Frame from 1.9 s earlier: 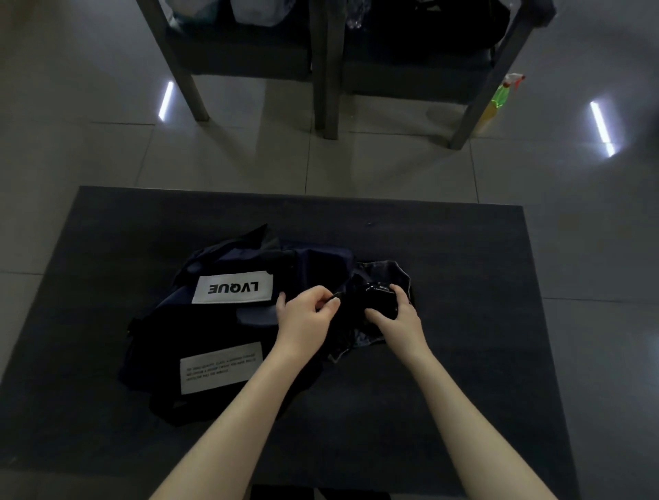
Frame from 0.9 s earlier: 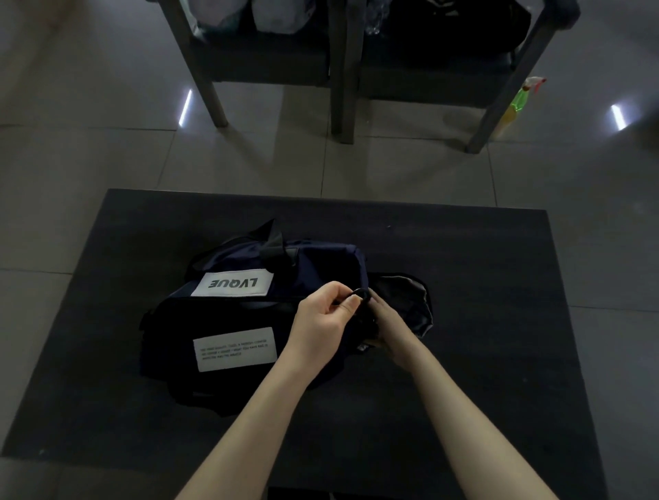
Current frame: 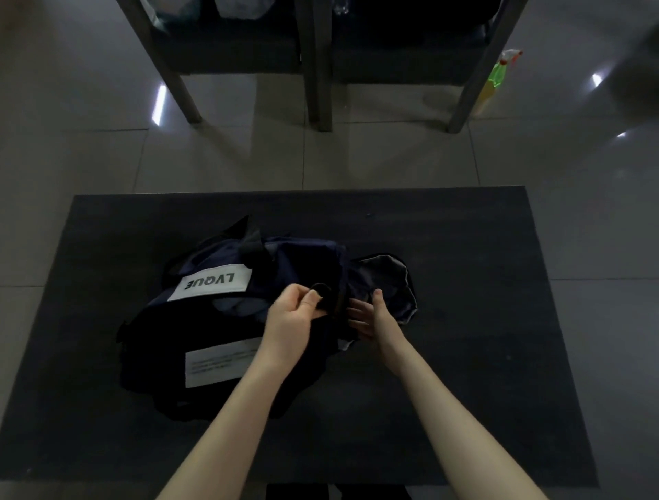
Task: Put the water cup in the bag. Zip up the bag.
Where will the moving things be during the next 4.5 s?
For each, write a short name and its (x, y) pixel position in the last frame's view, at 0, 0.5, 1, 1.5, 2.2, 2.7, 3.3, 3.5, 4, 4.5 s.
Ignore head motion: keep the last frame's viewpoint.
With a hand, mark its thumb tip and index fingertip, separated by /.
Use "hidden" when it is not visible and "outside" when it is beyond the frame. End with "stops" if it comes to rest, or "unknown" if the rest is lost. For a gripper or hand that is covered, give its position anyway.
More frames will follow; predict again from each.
navy duffel bag: (245, 316) (244, 315) (239, 319) (226, 326) (223, 316) (204, 321) (215, 320) (214, 321) stops
left hand: (315, 293)/(322, 303) (329, 288)/(336, 300) (291, 302)/(298, 315) (152, 325)/(159, 323) (130, 327)/(132, 327) (92, 306)/(96, 320) (87, 308)/(95, 319) (84, 309)/(93, 319) (163, 330)/(173, 310) (150, 348)/(140, 338)
right hand: (373, 294)/(346, 305) (367, 299)/(337, 309) (366, 301)/(354, 302) (243, 328)/(248, 307) (148, 341)/(153, 301) (103, 335)/(127, 309) (137, 316)/(145, 316) (155, 320)/(159, 321) (173, 324)/(179, 325) (247, 316)/(250, 319)

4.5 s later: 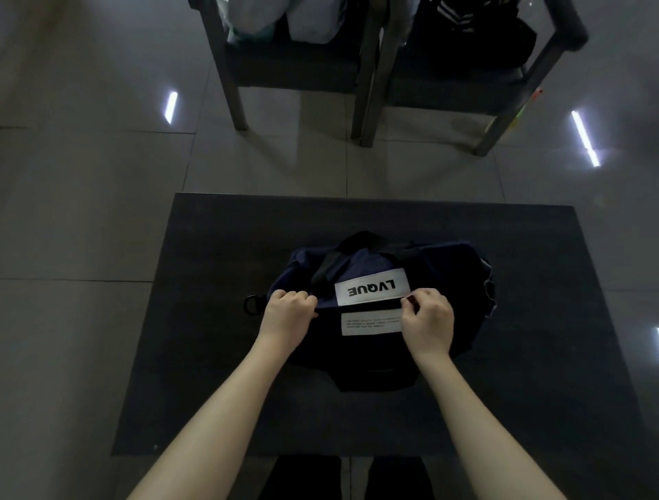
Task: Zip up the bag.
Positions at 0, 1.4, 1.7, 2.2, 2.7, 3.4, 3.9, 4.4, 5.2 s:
navy duffel bag: (376, 308) (392, 307) (387, 310) (377, 317) (388, 327) (424, 336) (414, 340) (430, 365) (438, 386)
left hand: (304, 330)/(301, 320) (469, 311)/(454, 276) (492, 313)/(453, 279) (472, 316)/(462, 305) (481, 324)/(468, 317) (491, 345)/(487, 337) (486, 363)/(480, 338) (477, 377)/(474, 371) (478, 411)/(471, 403)
right hand: (406, 301)/(407, 304) (495, 289)/(489, 288) (520, 287)/(512, 283) (484, 307)/(489, 301) (501, 306)/(497, 307) (486, 368)/(484, 366) (504, 345)/(491, 342) (497, 334)/(500, 312) (475, 368)/(472, 370)

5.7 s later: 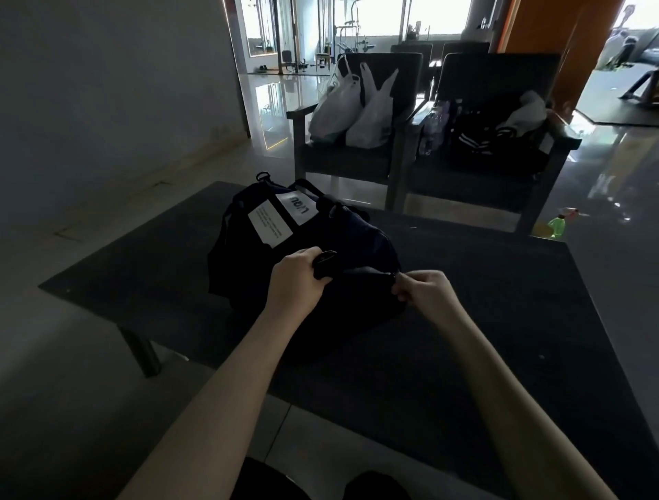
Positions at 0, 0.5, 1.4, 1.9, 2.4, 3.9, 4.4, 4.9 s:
left hand: (329, 272)/(325, 259) (328, 272)/(330, 254) (331, 257)/(328, 265) (350, 273)/(336, 253) (352, 274)/(341, 258) (294, 292)/(294, 295) (290, 292)/(290, 311) (283, 338)/(288, 347)
right hand: (397, 275)/(391, 293) (365, 266)/(361, 271) (351, 275)/(344, 274) (356, 275)/(349, 284) (358, 263)/(345, 281) (374, 287)/(378, 270) (322, 299)/(322, 292) (324, 300)/(325, 288)

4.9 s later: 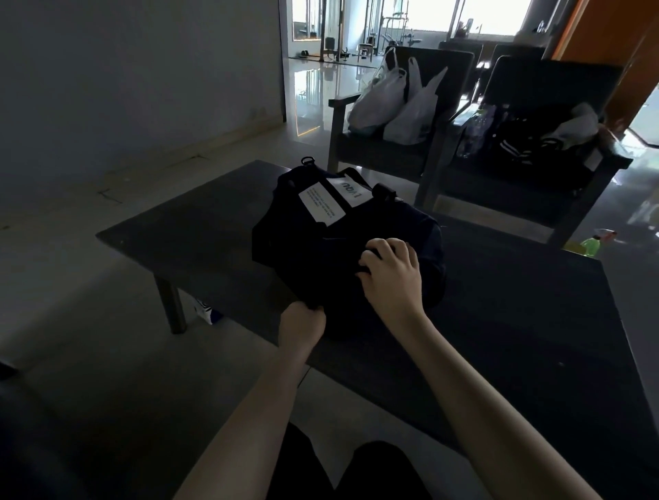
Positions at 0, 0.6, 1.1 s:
left hand: (317, 308)/(320, 318) (325, 325)/(315, 333) (326, 315)/(317, 315)
right hand: (361, 278)/(364, 267) (360, 286)/(366, 249) (376, 278)/(377, 241)

